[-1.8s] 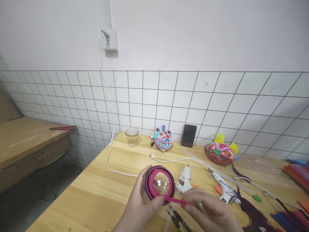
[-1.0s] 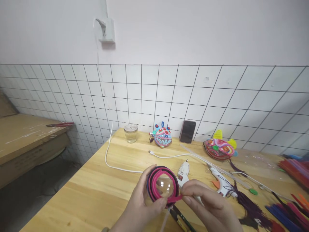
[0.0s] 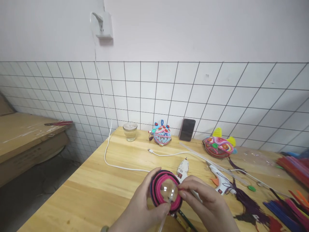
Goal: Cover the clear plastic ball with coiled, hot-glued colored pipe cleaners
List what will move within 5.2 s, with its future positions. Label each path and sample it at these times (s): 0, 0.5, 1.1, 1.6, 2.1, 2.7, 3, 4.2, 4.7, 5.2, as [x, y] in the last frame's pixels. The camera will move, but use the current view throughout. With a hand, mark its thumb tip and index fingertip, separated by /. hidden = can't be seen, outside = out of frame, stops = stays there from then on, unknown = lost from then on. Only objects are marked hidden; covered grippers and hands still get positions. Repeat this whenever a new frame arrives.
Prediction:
clear plastic ball wrapped in pipe cleaners: [166, 190] [165, 191] [163, 191] [161, 188] [160, 187] [159, 187] [159, 187] [146, 171] stops
pink pipe cleaner: [176, 202] [175, 202] [172, 203] [170, 197] [169, 197] [168, 196] [167, 195] [149, 177] [149, 176] [149, 173]
left hand: [167, 206]/[161, 170] [174, 215]/[161, 170] [174, 216]/[158, 168] [168, 203]/[159, 170] [169, 201]/[154, 164] [167, 198]/[147, 159] [165, 197]/[147, 159] [150, 172]/[134, 153] [149, 171]/[134, 152] [148, 169]/[132, 152]
right hand: [179, 191]/[177, 192] [178, 193]/[176, 193] [174, 194]/[175, 197] [173, 193]/[173, 198] [172, 194]/[171, 201] [170, 194]/[169, 200] [170, 194]/[169, 201] [205, 169]/[202, 171] [200, 172]/[210, 193] [195, 201]/[192, 206]

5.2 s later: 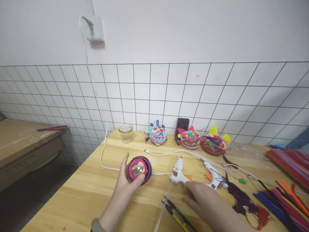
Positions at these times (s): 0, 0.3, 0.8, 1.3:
clear plastic ball wrapped in pipe cleaners: [140, 170] [138, 170] [146, 175] [143, 172]
pink pipe cleaner: [144, 173] [144, 173] [151, 182] [148, 178]
white hot glue gun with white cord: [179, 175] [179, 174] [179, 175] [191, 159]
left hand: [143, 170]/[128, 154] [142, 169]/[127, 154] [149, 181]/[133, 155] [147, 178]/[130, 154]
right hand: [189, 198]/[187, 202] [191, 193]/[187, 192] [195, 187]/[187, 172] [192, 166]/[191, 157]

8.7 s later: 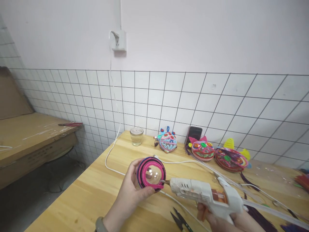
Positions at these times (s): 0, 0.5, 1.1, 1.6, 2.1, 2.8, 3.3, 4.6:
clear plastic ball wrapped in pipe cleaners: [152, 175] [151, 174] [150, 172] [150, 172] [155, 176] [158, 178] [170, 194] [169, 198]
pink pipe cleaner: [155, 186] [155, 186] [153, 181] [154, 181] [160, 186] [161, 188] [173, 206] [174, 209]
white hot glue gun with white cord: hidden hidden [220, 177] [198, 179] [194, 179] [193, 183] [201, 181] [201, 181]
left hand: [156, 188]/[145, 161] [156, 187]/[146, 161] [151, 181]/[144, 160] [153, 181]/[141, 157] [157, 186]/[144, 159] [159, 187]/[146, 160] [173, 208]/[158, 168] [172, 205]/[160, 172]

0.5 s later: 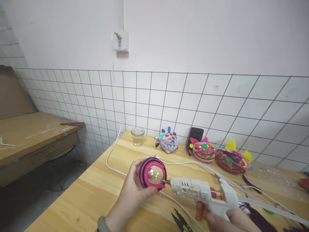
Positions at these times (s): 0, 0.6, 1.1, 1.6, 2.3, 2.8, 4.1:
clear plastic ball wrapped in pipe cleaners: [153, 174] [152, 173] [152, 172] [157, 176] [159, 178] [171, 194] [170, 198]
pink pipe cleaner: [157, 186] [154, 181] [156, 181] [161, 186] [163, 188] [175, 207] [175, 209]
white hot glue gun with white cord: hidden [222, 179] [200, 180] [195, 180] [194, 184] [203, 182] [203, 182]
left hand: [158, 187]/[147, 161] [153, 181]/[145, 160] [154, 181]/[143, 157] [159, 186]/[146, 159] [161, 187]/[148, 160] [174, 208]/[159, 168] [173, 206]/[161, 172]

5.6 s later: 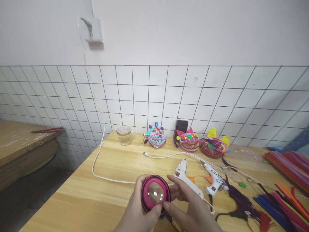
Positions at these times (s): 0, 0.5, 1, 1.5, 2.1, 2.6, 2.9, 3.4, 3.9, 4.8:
right hand: [167, 202]/[168, 178] [166, 203]/[165, 179] [163, 201]/[162, 181] [161, 201]/[160, 181] [162, 201]/[159, 182] [162, 201]/[159, 183] [163, 200]/[161, 182] [163, 200]/[161, 182] [163, 201]/[161, 182] [163, 197]/[160, 184]

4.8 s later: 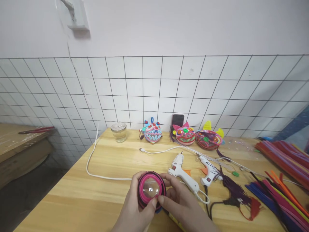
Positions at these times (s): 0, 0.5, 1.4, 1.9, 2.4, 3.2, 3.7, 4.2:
clear plastic ball wrapped in pipe cleaners: [152, 189] [149, 188] [138, 176] [141, 180] [142, 181] [149, 189] [152, 191] [144, 180]
pink pipe cleaner: [157, 196] [155, 194] [143, 184] [148, 187] [148, 188] [155, 197] [160, 201] [152, 187]
black pipe cleaner: [273, 197] [273, 197] [273, 197] [250, 170] [239, 157] [182, 196] [179, 213] hidden
left hand: [157, 195]/[150, 175] [155, 190]/[146, 173] [143, 174]/[133, 163] [144, 183]/[135, 166] [145, 187]/[136, 168] [151, 199]/[144, 169] [149, 205]/[150, 175] [146, 189]/[140, 167]
right hand: [158, 194]/[156, 179] [158, 196]/[153, 176] [177, 167]/[182, 184] unknown

